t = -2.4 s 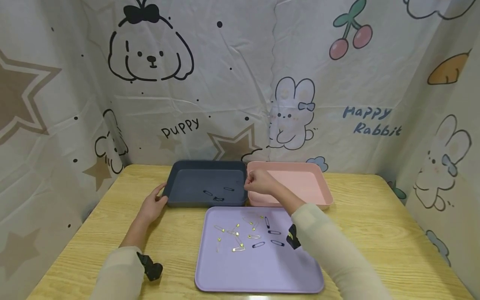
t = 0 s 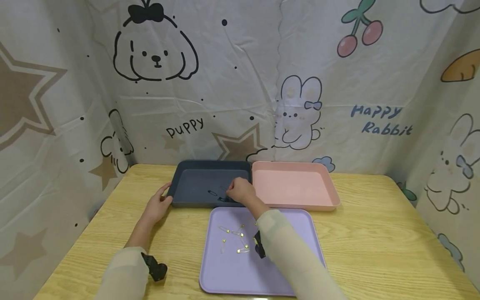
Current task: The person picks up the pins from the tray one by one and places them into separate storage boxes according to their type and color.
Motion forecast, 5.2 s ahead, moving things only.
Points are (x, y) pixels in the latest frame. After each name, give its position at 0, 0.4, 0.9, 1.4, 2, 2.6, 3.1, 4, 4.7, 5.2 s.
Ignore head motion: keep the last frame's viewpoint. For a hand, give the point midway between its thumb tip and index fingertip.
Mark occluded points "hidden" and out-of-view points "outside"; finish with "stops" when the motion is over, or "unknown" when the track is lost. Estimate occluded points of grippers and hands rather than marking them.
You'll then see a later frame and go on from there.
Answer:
black safety pin: (283, 245) (283, 245) (283, 245) (283, 245) (283, 245) (283, 245) (283, 245) (282, 249) (281, 237) (273, 213)
right hand: (229, 192) (229, 187) (233, 185) (242, 192) (258, 203) (276, 219) (285, 239) (289, 245) (287, 237) (280, 213)

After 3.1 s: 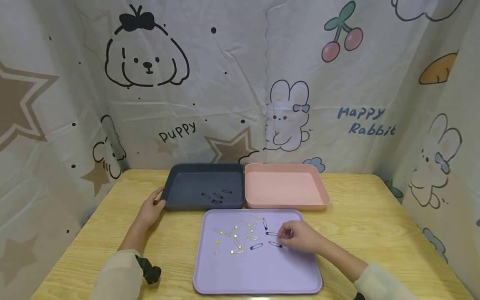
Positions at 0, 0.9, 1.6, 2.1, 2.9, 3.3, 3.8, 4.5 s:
black safety pin: (275, 244) (274, 249) (273, 236) (265, 213) (245, 188) (239, 182) (232, 177) (225, 179)
right hand: (277, 238) (281, 244) (278, 236) (271, 213) (251, 189) (247, 184) (239, 181) (230, 183)

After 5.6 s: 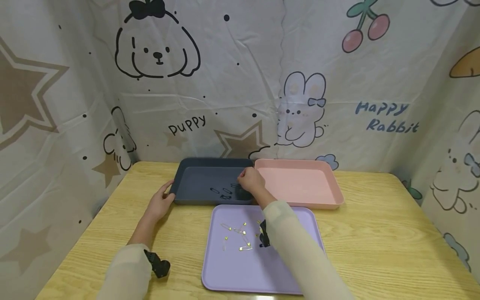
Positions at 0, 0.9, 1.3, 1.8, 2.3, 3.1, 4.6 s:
black safety pin: (282, 232) (282, 232) (282, 232) (282, 232) (282, 232) (281, 232) (277, 207)
right hand: (240, 180) (247, 182) (258, 187) (269, 203) (279, 219) (285, 231) (280, 210)

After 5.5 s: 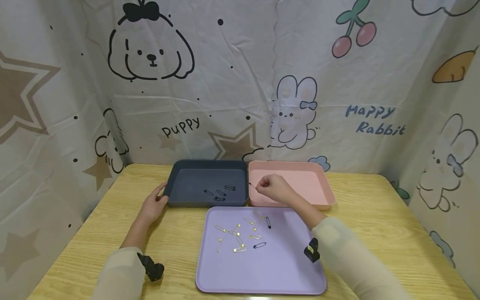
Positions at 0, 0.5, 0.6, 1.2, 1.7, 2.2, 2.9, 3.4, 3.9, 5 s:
black safety pin: (253, 185) (245, 175) (245, 174) (239, 171) (238, 172) (240, 189) stops
right hand: (258, 189) (252, 179) (252, 177) (246, 176) (242, 177) (241, 176) (248, 180) (257, 190) (263, 204) (269, 224)

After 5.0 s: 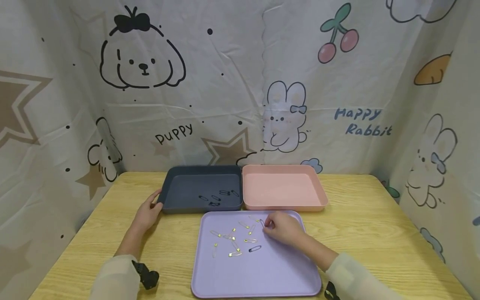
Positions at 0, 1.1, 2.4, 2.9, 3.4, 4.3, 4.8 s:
black safety pin: (263, 224) (264, 219) (246, 192) (230, 185) (210, 187) (205, 196) (205, 197)
right hand: (264, 226) (269, 220) (251, 193) (234, 186) (214, 188) (208, 191) (218, 190)

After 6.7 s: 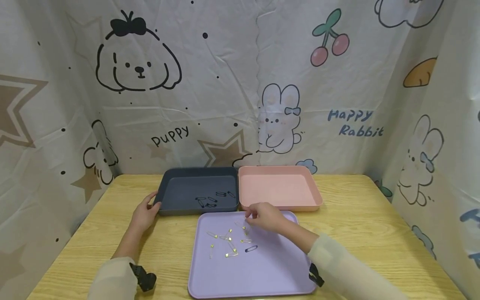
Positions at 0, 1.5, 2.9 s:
black safety pin: (251, 248) (249, 244) (251, 207)
right hand: (246, 218) (255, 243) (256, 209)

